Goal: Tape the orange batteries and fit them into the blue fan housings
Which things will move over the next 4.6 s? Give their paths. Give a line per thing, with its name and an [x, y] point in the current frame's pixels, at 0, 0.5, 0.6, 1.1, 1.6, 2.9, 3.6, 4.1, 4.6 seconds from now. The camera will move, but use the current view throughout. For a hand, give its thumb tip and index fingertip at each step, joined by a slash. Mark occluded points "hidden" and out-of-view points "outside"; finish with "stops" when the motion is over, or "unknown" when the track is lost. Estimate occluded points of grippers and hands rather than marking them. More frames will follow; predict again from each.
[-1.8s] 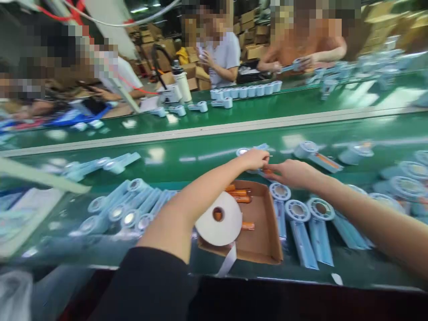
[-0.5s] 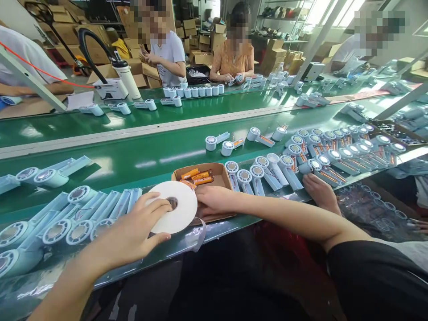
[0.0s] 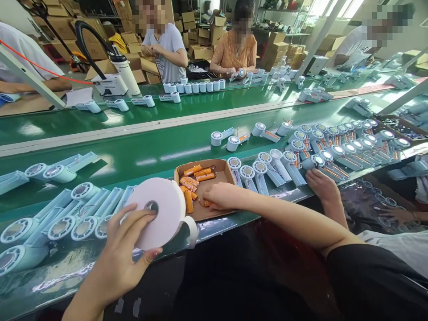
white tape roll: [154, 211] [167, 210] [173, 202] [190, 195] [199, 191] stops
orange battery: [206, 202] [209, 194] [213, 186] [289, 132] [267, 126] [229, 145] [232, 145] [236, 147] [243, 130]
blue fan housing: [220, 136] [220, 136] [220, 136] [220, 136] [222, 138] [222, 145] [227, 146] [231, 146] [240, 137]
left hand: [151, 240]/[156, 211] [162, 233]/[179, 216] [165, 225]/[186, 207] [200, 177]/[199, 172] [219, 149]/[216, 145] [223, 140]/[222, 140] [230, 139]/[226, 137] [235, 138]/[231, 134] [215, 156]/[211, 154]
right hand: [210, 206]/[208, 199] [203, 206]/[192, 193] [204, 199]/[197, 183] [286, 125]/[291, 116] [263, 129]/[267, 122] [226, 149]/[223, 144] [234, 146]/[233, 149] [237, 148]/[239, 146] [249, 158]/[257, 163]

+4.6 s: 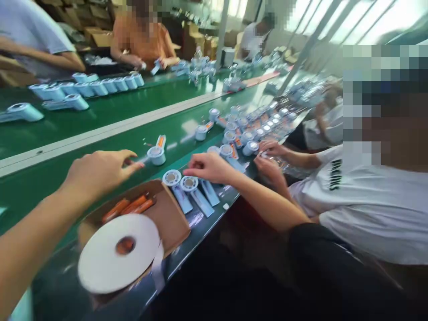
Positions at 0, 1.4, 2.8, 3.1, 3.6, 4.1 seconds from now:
white tape roll: [122, 251] outside [98, 298] stops
orange battery: hidden [108, 267] [162, 204] [178, 231] [160, 175] [121, 171]
blue fan housing: hidden hidden outside outside [115, 184] hidden
left hand: [142, 186]/[139, 181] outside outside outside [89, 204]/[109, 196] unknown
right hand: [184, 174]/[195, 176] [129, 266]/[123, 237] [180, 186]/[183, 161] [208, 219]/[209, 189] [185, 181]/[185, 169] [125, 177]/[124, 168]

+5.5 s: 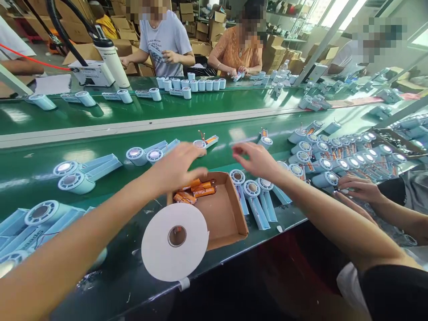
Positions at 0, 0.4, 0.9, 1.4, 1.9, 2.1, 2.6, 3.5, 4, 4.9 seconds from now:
white tape roll: [175, 240] [141, 253] [142, 257] [139, 264] [165, 257] [171, 256] [169, 252] [169, 247] [168, 233] [167, 230]
orange battery: hidden hidden hidden [182, 202] [233, 218] [232, 227] [217, 234] [223, 245] [279, 163] [229, 149]
blue fan housing: [161, 152] [161, 152] [161, 152] [161, 152] [161, 152] [161, 152] [161, 152] [161, 152] [161, 152] [212, 152]
left hand: [197, 175]/[200, 158] [133, 284]/[142, 257] [149, 285]/[139, 266] [143, 294]/[138, 275] [158, 288]/[168, 268] [165, 286]/[176, 266] [166, 279]/[179, 264] [169, 274]/[184, 255] [184, 265]/[183, 237] [209, 153]/[210, 155]
right hand: [230, 158]/[227, 154] [181, 204]/[183, 200] [176, 225]/[178, 217] [181, 223]/[183, 219] [219, 242]/[228, 216] [221, 243]/[233, 224] [223, 249]/[214, 220] [220, 276]/[210, 231] [289, 171]/[297, 154] [225, 157]/[224, 141]

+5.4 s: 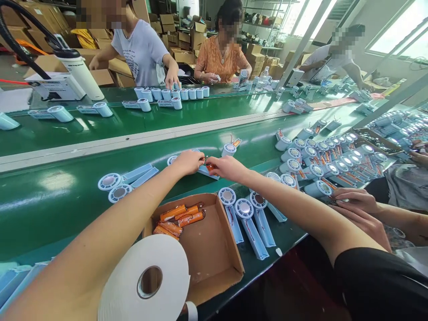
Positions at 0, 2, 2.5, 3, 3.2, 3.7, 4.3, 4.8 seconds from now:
white tape roll: [147, 282] hidden [143, 292] [149, 285] [152, 283] [154, 273] [165, 254] [165, 254]
orange battery: [210, 167] [261, 155] stops
orange battery: hidden outside [225, 297] [229, 289] [232, 297] [227, 278] [280, 135] [233, 127]
blue fan housing: [204, 169] [254, 151] stops
blue fan housing: [175, 160] [175, 160] [175, 160] [175, 160] [175, 160] [175, 160] [175, 160] [214, 142]
right hand: [211, 172]/[206, 165] outside outside/[202, 285] outside/[216, 272] outside/[239, 285] outside/[209, 273] [285, 134]/[279, 125] [229, 124]/[229, 119]

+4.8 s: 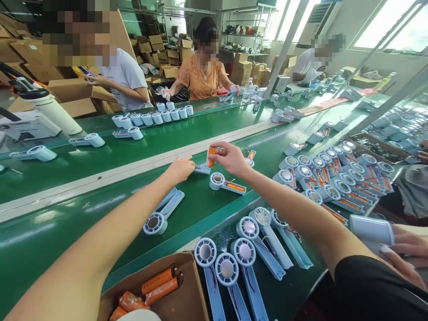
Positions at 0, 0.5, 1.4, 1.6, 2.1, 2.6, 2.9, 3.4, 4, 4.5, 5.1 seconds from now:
white tape roll: [137, 316] [137, 316] [137, 316] outside outside outside outside outside outside stops
orange battery: hidden hidden hidden hidden [175, 282] outside outside [350, 164] [238, 179] [220, 192] [228, 196]
blue fan housing: [197, 168] [198, 166] [203, 160] [218, 154] stops
blue fan housing: [162, 215] [162, 215] [162, 215] [162, 215] [162, 215] [162, 215] [162, 215] [162, 215] [209, 192] [211, 195] [219, 197]
left hand: [185, 176]/[191, 173] [196, 163]/[193, 164] [175, 272]/[180, 250] outside outside outside unknown
right hand: [206, 155]/[207, 147] [202, 164]/[200, 160] [209, 165]/[209, 162] [190, 202]/[189, 196] [170, 313]/[167, 289] outside unknown

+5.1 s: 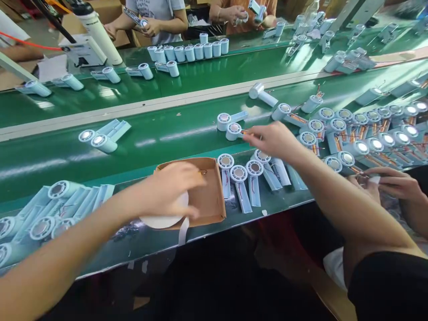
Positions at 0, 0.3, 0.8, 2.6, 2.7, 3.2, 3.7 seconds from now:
white tape roll: [165, 207] [150, 204] [88, 200] [170, 197] stops
orange battery: [249, 134] [268, 129] stops
orange battery: hidden hidden hidden [307, 187] [314, 190] [234, 124] [217, 134]
blue fan housing: [241, 133] [258, 128] stops
blue fan housing: [229, 119] [229, 119] [229, 119] [256, 108] [257, 106] [208, 136] [210, 135]
left hand: [201, 199]/[207, 185] [143, 228]/[150, 215] [101, 225]/[92, 209] [236, 134]/[239, 123] [249, 127]/[253, 115] [200, 142]/[203, 142] [216, 134]/[214, 130]
right hand: [241, 143]/[241, 146] [172, 232]/[190, 220] unknown

